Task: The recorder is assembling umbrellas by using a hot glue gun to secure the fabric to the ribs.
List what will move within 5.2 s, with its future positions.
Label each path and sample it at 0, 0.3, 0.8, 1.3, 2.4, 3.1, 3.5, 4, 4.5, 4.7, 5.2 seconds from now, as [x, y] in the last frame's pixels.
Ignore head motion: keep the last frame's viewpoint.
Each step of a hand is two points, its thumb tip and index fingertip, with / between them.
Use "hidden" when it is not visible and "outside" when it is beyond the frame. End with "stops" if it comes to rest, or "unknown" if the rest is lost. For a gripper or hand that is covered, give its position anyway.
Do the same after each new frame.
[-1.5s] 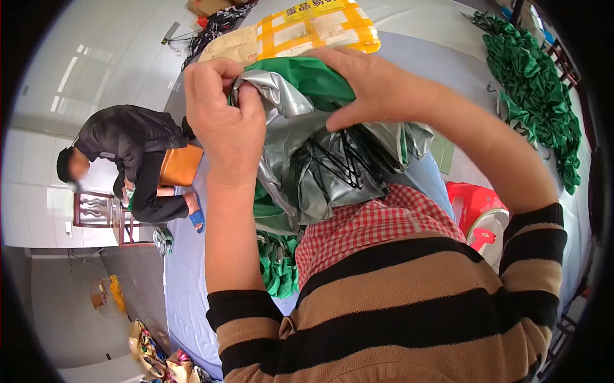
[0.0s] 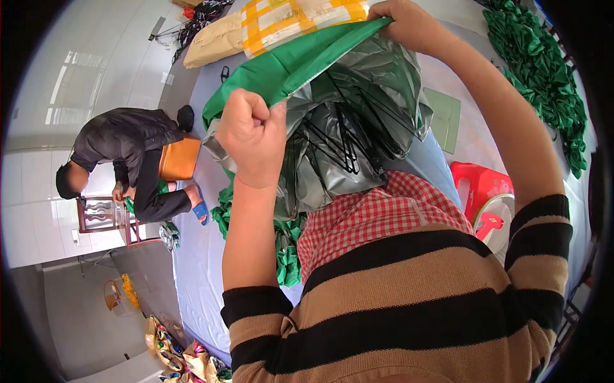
green and silver folding umbrella: [326, 120] [334, 125] [312, 135] [282, 125] [363, 105] [368, 141] [376, 144] [385, 146] [392, 146] [392, 145] [390, 140]
left hand: [272, 103]/[258, 116] [255, 80]/[235, 103] [216, 93]/[213, 124] [132, 100]/[144, 89] [265, 88]/[247, 58] [292, 108]/[310, 130] [326, 124]/[333, 143] [351, 138]/[357, 151] [358, 155]/[348, 166] [359, 172]/[341, 184] [366, 160]/[352, 133]
right hand: [383, 29]/[371, 22] [400, 58]/[400, 50] [393, 174]/[390, 188] [393, 48]/[410, 59] outside [385, 20]/[414, 21] [404, 44]/[431, 45] [409, 44]/[433, 47] [413, 42]/[437, 52] stops

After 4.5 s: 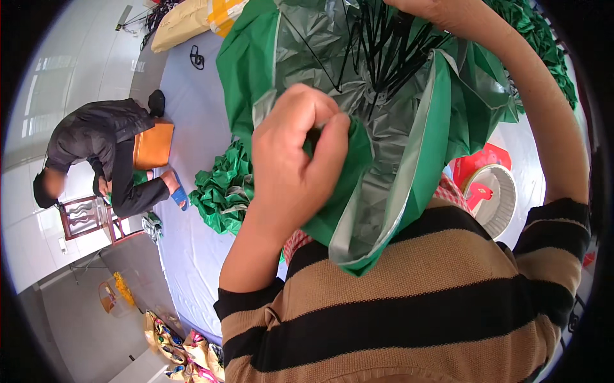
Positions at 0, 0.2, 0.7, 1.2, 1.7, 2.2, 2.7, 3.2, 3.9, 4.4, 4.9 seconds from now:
green and silver folding umbrella: [374, 110] [375, 109] [372, 104] [383, 71] [371, 92] [375, 77] [369, 75] [368, 73] [367, 70] [362, 74] [359, 79]
left hand: [335, 121]/[324, 135] [336, 142]/[315, 157] [345, 128]/[327, 97] [414, 175]/[442, 118] [370, 133]/[354, 84] [417, 99]/[418, 90] [414, 101]/[405, 91] [409, 107]/[410, 86] [403, 105]/[399, 101] [405, 107]/[400, 107] [402, 116]/[393, 122]
right hand: outside/[424, 11] outside/[423, 10] outside/[421, 10] outside outside/[380, 0] outside outside outside outside [427, 97]/[439, 94] [433, 105]/[437, 100]

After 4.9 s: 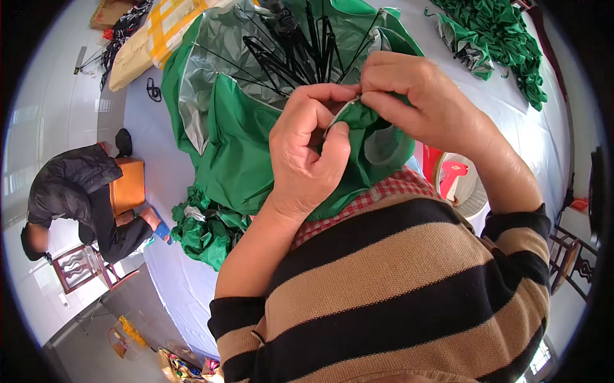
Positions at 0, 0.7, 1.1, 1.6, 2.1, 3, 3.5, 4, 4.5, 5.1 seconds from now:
green and silver folding umbrella: [288, 96] [297, 81] [285, 81] [278, 86] [280, 87] [272, 88] [272, 93] [290, 117] [289, 120] [289, 105]
left hand: [340, 123]/[331, 132] [346, 120]/[335, 114] [377, 114]/[362, 92] [350, 99]/[334, 101] [344, 104]/[325, 115] [337, 95]/[297, 61] [306, 81]/[301, 65] [243, 27]/outside [250, 45]/[254, 27] [241, 21]/[227, 23]
right hand: [372, 103]/[376, 96] [414, 56]/[395, 37] [372, 68]/[358, 45] [368, 74]/[354, 59] [372, 72]/[372, 68] [375, 49]/[370, 49] [372, 1]/outside [316, 15]/[304, 7] [320, 7]/[321, 1] [326, 9]/[341, 3]

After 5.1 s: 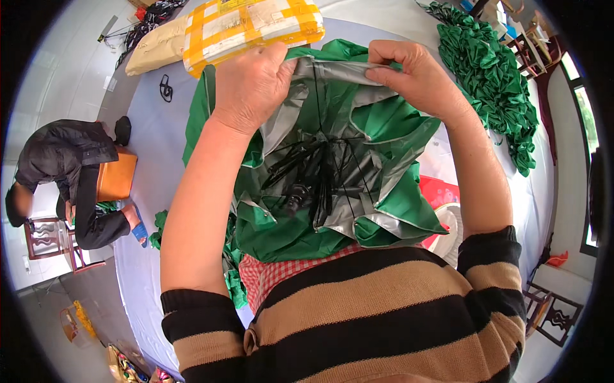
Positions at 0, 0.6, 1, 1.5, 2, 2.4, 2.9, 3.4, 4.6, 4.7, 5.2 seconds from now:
green and silver folding umbrella: [317, 153] [321, 154] [320, 152] [330, 150] [362, 109] [448, 48] [476, 98] [486, 97] [505, 35] hidden hidden
left hand: [295, 60]/[281, 57] [313, 68]/[295, 65] [261, 60]/[254, 52] [328, 177]/[311, 138] [327, 59]/[312, 57] [423, 101]/[418, 102] [406, 180]/[399, 186] [366, 218]/[357, 223] [440, 184]/[440, 193] [437, 183]/[432, 189] [451, 213]/[443, 205]
right hand: [371, 74]/[385, 72] [382, 75]/[395, 75] [382, 76]/[393, 75] [387, 77]/[399, 78] [407, 117]/[401, 109] [425, 83]/[397, 85] [438, 97]/[428, 95] [470, 100]/[463, 100] [491, 38]/[485, 41] [523, 29]/[513, 30] unknown

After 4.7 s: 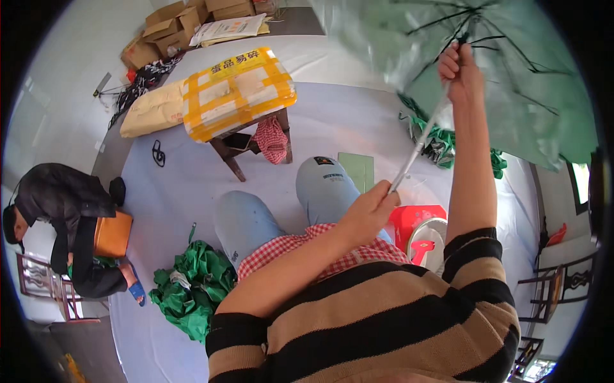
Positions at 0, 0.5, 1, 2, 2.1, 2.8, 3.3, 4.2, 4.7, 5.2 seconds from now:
green and silver folding umbrella: [465, 38] [450, 13] outside outside outside outside [469, 34] [237, 82] [241, 121] [246, 123]
left hand: [400, 191]/[398, 199] [419, 212]/[412, 210] [245, 87]/[240, 81] [138, 67]/[138, 63] [143, 68]/[143, 65] [375, 146]/[376, 138] [438, 250]/[429, 276] [293, 221]/[277, 198] [238, 194]/[225, 178] [190, 192]/[183, 183]
right hand: [450, 46]/[441, 51] [455, 27]/[449, 32] [496, 26]/[488, 27] [489, 16]/[480, 26] [489, 15]/[481, 25] outside outside outside/[222, 9] [299, 180]/[294, 175] [329, 192]/[327, 189]

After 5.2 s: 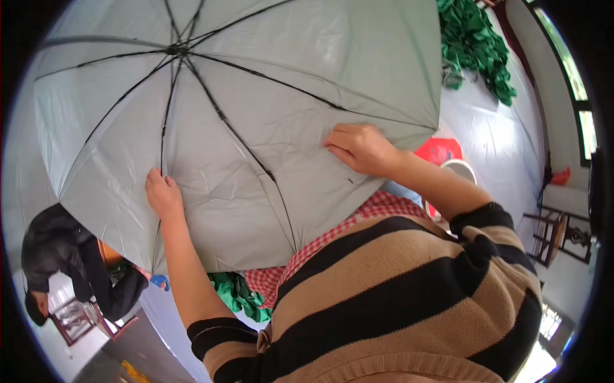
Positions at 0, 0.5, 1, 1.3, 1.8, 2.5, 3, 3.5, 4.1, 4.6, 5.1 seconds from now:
green and silver folding umbrella: [206, 81] [208, 90] [192, 74] [192, 60] [194, 58] [189, 74] [189, 52] [203, 45] [208, 41] [226, 108] [220, 84]
left hand: [169, 178]/[158, 172] [268, 173]/[243, 154] [265, 166]/[241, 145] [264, 167]/[242, 145] [336, 191]/[331, 155] [268, 236]/[282, 203] [256, 248]/[257, 215] [237, 242]/[229, 206] [282, 231]/[294, 201] [334, 194]/[320, 163] [284, 158]/[266, 138]
right hand: [333, 149]/[331, 145] [307, 100]/[310, 81] [320, 80]/[321, 73] [324, 82]/[312, 74] [316, 84]/[309, 75] [324, 116]/[317, 94] [325, 63]/[318, 47] [321, 99]/[315, 85] [334, 8]/outside [298, 136]/[278, 117] [300, 140]/[282, 124]

